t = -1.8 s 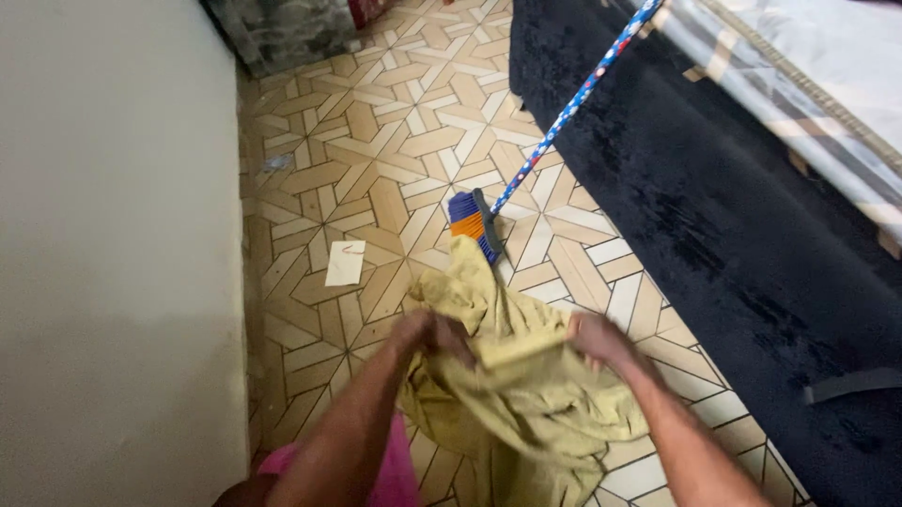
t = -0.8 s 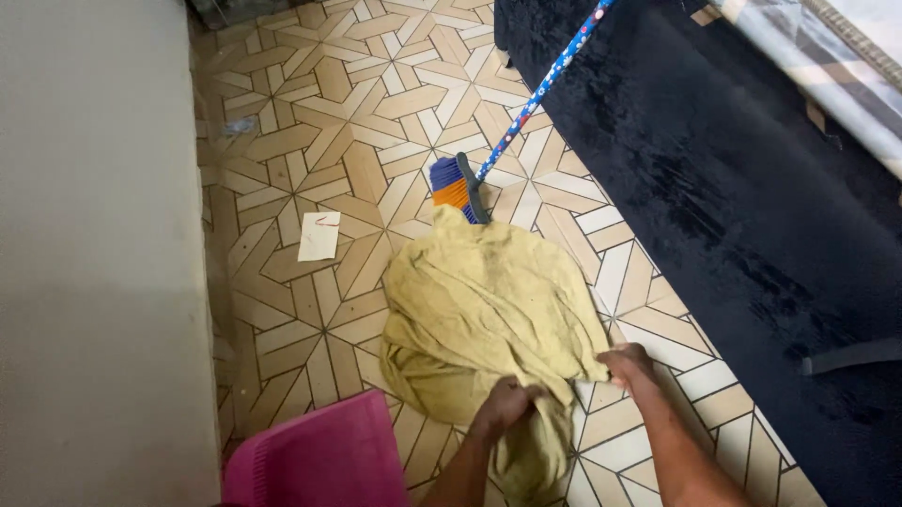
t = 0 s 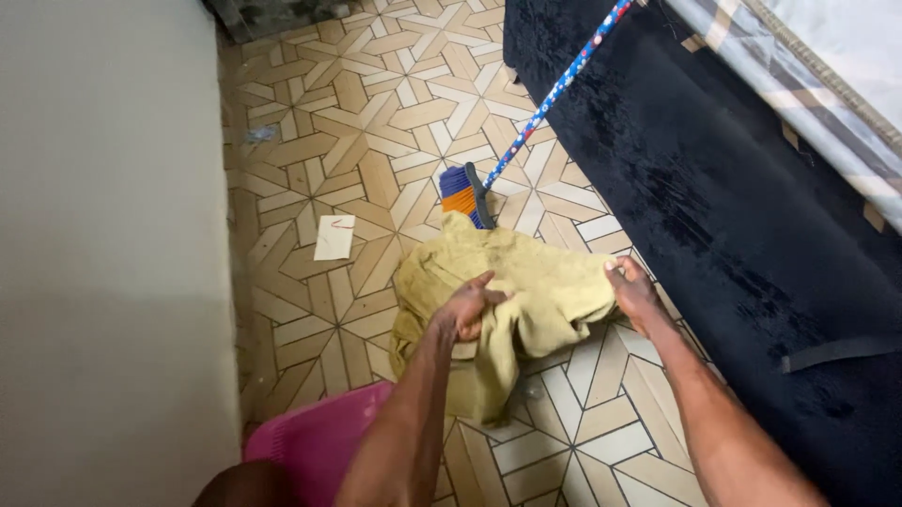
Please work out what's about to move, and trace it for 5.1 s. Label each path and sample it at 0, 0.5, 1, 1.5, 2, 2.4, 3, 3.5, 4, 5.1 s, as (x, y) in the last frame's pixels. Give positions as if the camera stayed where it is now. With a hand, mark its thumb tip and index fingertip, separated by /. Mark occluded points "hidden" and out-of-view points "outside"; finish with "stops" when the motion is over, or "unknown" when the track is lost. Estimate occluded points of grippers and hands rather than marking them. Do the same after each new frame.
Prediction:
yellow towel: (496, 303) (523, 266) (640, 241) (830, 331) outside outside (737, 269) (714, 306) (818, 186) (880, 227)
left hand: (496, 301)/(495, 275) (420, 225)/(412, 223) (401, 226)/(404, 240) (396, 88)/(402, 122) outside outside (502, 97)/(485, 152) (383, 188)/(401, 146) (462, 72)/(448, 62) (540, 184)/(542, 179)
right hand: (606, 267)/(604, 270) (662, 191)/(663, 161) outside outside unknown

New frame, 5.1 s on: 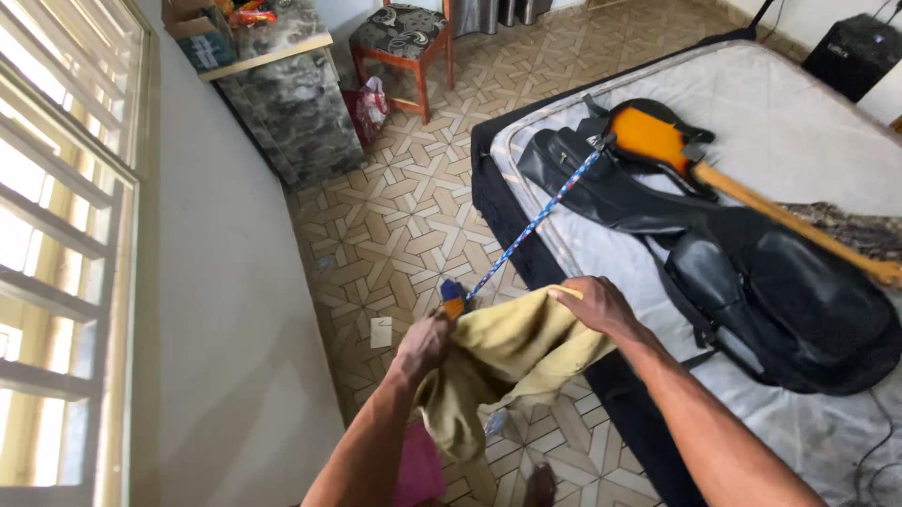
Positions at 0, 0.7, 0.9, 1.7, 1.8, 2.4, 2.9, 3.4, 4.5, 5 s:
yellow towel: (507, 355) (528, 311) (526, 301) (514, 312) (509, 310) (522, 313) (506, 308) (502, 299) (512, 297) (517, 301)
left hand: (443, 340)/(445, 336) (446, 310)/(438, 308) (467, 289)/(453, 309) (489, 268)/(506, 269) (490, 272)/(499, 271) (498, 297)/(498, 279) (498, 275)/(501, 264) (442, 269)/(438, 270) (481, 262)/(480, 268) (470, 270)/(465, 270)
right hand: (551, 292)/(563, 293) (572, 252)/(580, 254) (559, 244)/(576, 257) (502, 282)/(494, 271) (519, 287)/(496, 270) (541, 269)/(519, 256) (560, 275)/(559, 262) (554, 253)/(553, 240) (553, 242)/(557, 240) (551, 255)/(551, 252)

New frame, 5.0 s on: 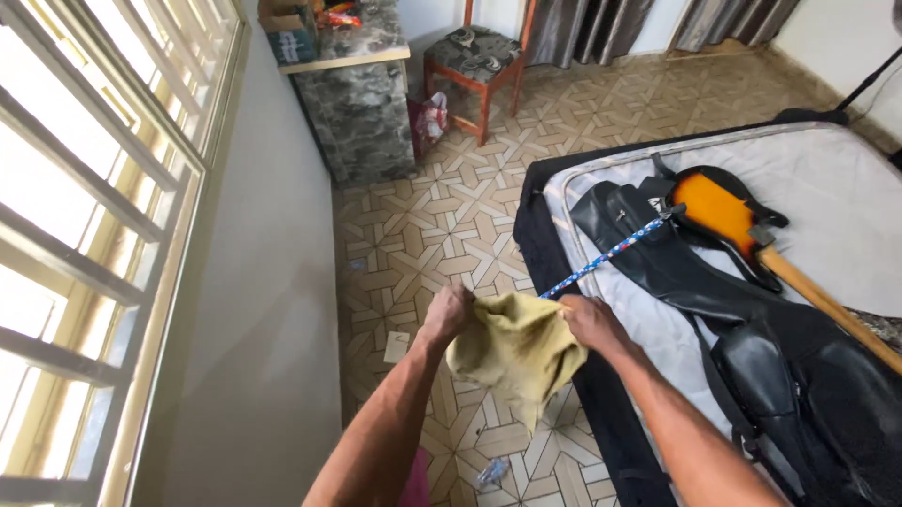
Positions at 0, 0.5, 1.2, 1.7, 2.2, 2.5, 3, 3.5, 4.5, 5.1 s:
yellow towel: (516, 348) (515, 353) (521, 344) (519, 349) (522, 349) (524, 348) (524, 327) (519, 327) (519, 337) (519, 349)
left hand: (476, 307)/(471, 305) (476, 304)/(475, 304) (481, 313)/(479, 313) (476, 308)/(476, 307) (485, 314)/(483, 310) (494, 309)/(493, 306) (495, 287)/(490, 292) (488, 286)/(484, 287) (494, 300)/(490, 297) (497, 314)/(488, 316)

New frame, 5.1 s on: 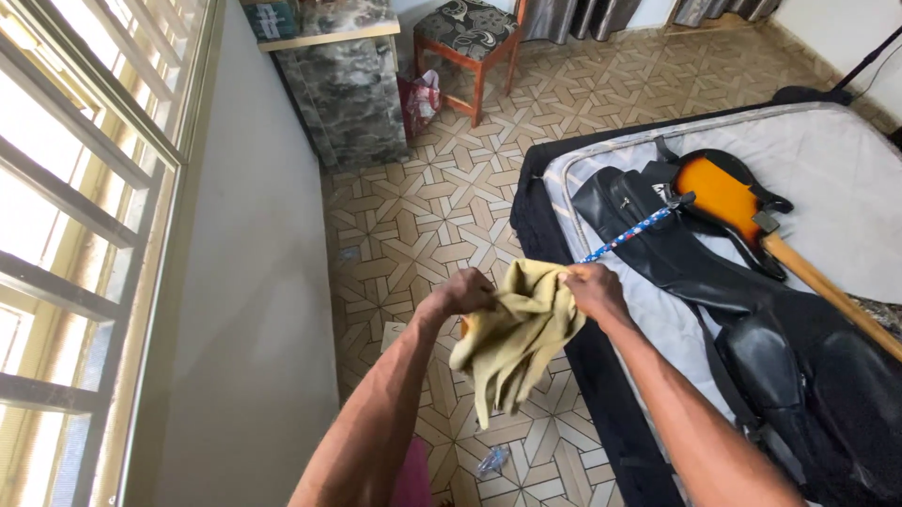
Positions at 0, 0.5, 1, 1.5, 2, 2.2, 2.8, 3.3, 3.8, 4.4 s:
yellow towel: (519, 331) (517, 332) (515, 336) (516, 335) (522, 313) (519, 314) (527, 325) (550, 316) (548, 327) (545, 303)
left hand: (496, 297)/(486, 298) (487, 281)/(487, 277) (484, 280)/(488, 273) (483, 276)/(481, 274) (477, 264)/(470, 267) (473, 254)/(464, 259) (543, 282)/(537, 291) (500, 246)/(493, 256) (508, 289)/(498, 276) (492, 283)/(487, 273)
right hand: (560, 278)/(565, 273) (561, 286)/(565, 284) (555, 292)/(552, 293) (556, 296)/(558, 293) (567, 283)/(562, 287) (573, 271)/(580, 267) (557, 262)/(561, 264) (581, 276)/(600, 266) (602, 300)/(609, 275) (607, 271)/(609, 261)

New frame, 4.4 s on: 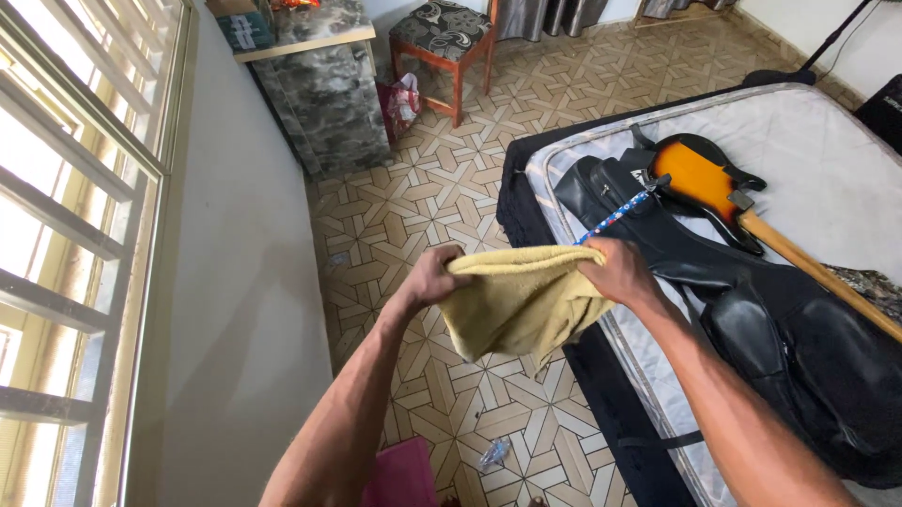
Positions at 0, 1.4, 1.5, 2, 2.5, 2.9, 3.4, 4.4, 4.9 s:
yellow towel: (524, 299) (515, 308) (522, 308) (536, 350) (518, 363) (521, 377) (510, 353) (527, 349) (539, 340)
left hand: (470, 282)/(465, 273) (425, 254)/(481, 253) (431, 253)/(485, 257) (503, 275)/(516, 277) (533, 312)/(542, 310) (529, 336)/(538, 337) (523, 325)/(529, 320) (510, 275)/(547, 289) (503, 268)/(537, 284)
right hand: (582, 262)/(584, 252) (582, 275)/(567, 276) (581, 284)/(570, 287) (578, 365)/(569, 362) (555, 293)/(551, 309) (520, 308)/(530, 318) (521, 337)/(531, 342) (572, 314)/(545, 322) (623, 302)/(578, 316)

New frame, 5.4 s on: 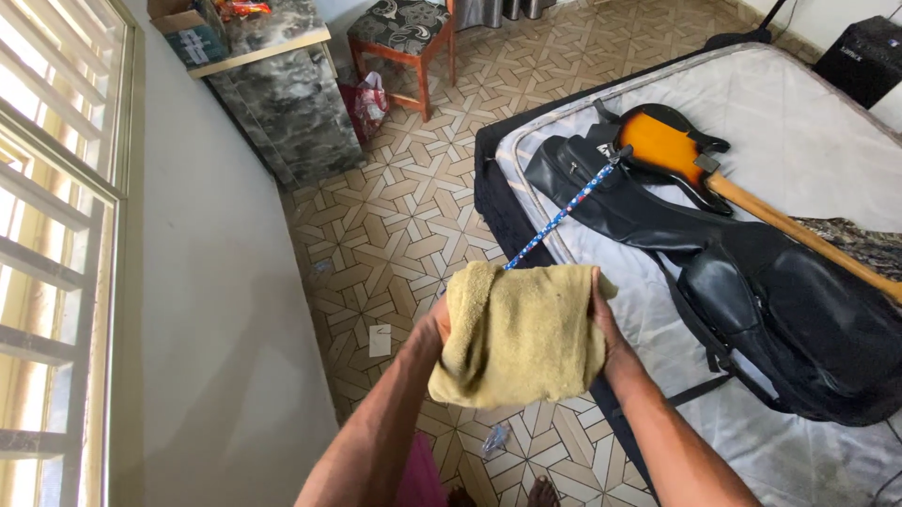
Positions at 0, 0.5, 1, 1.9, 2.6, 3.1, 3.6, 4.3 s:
yellow towel: (521, 334) (531, 321) (535, 326) (539, 324) (579, 393) (590, 475) (596, 495) (556, 462)
left hand: (485, 281)/(502, 284) (465, 275)/(480, 293) (445, 307)/(439, 307) (461, 313)/(471, 291) (511, 332)/(517, 325) (527, 392)/(535, 389) (552, 408)/(558, 407) (510, 421)/(520, 415)
right hand: (589, 283)/(554, 291) (579, 291)/(568, 271) (572, 300)/(575, 267) (598, 321)/(594, 289) (642, 433)/(659, 426) outside outside outside

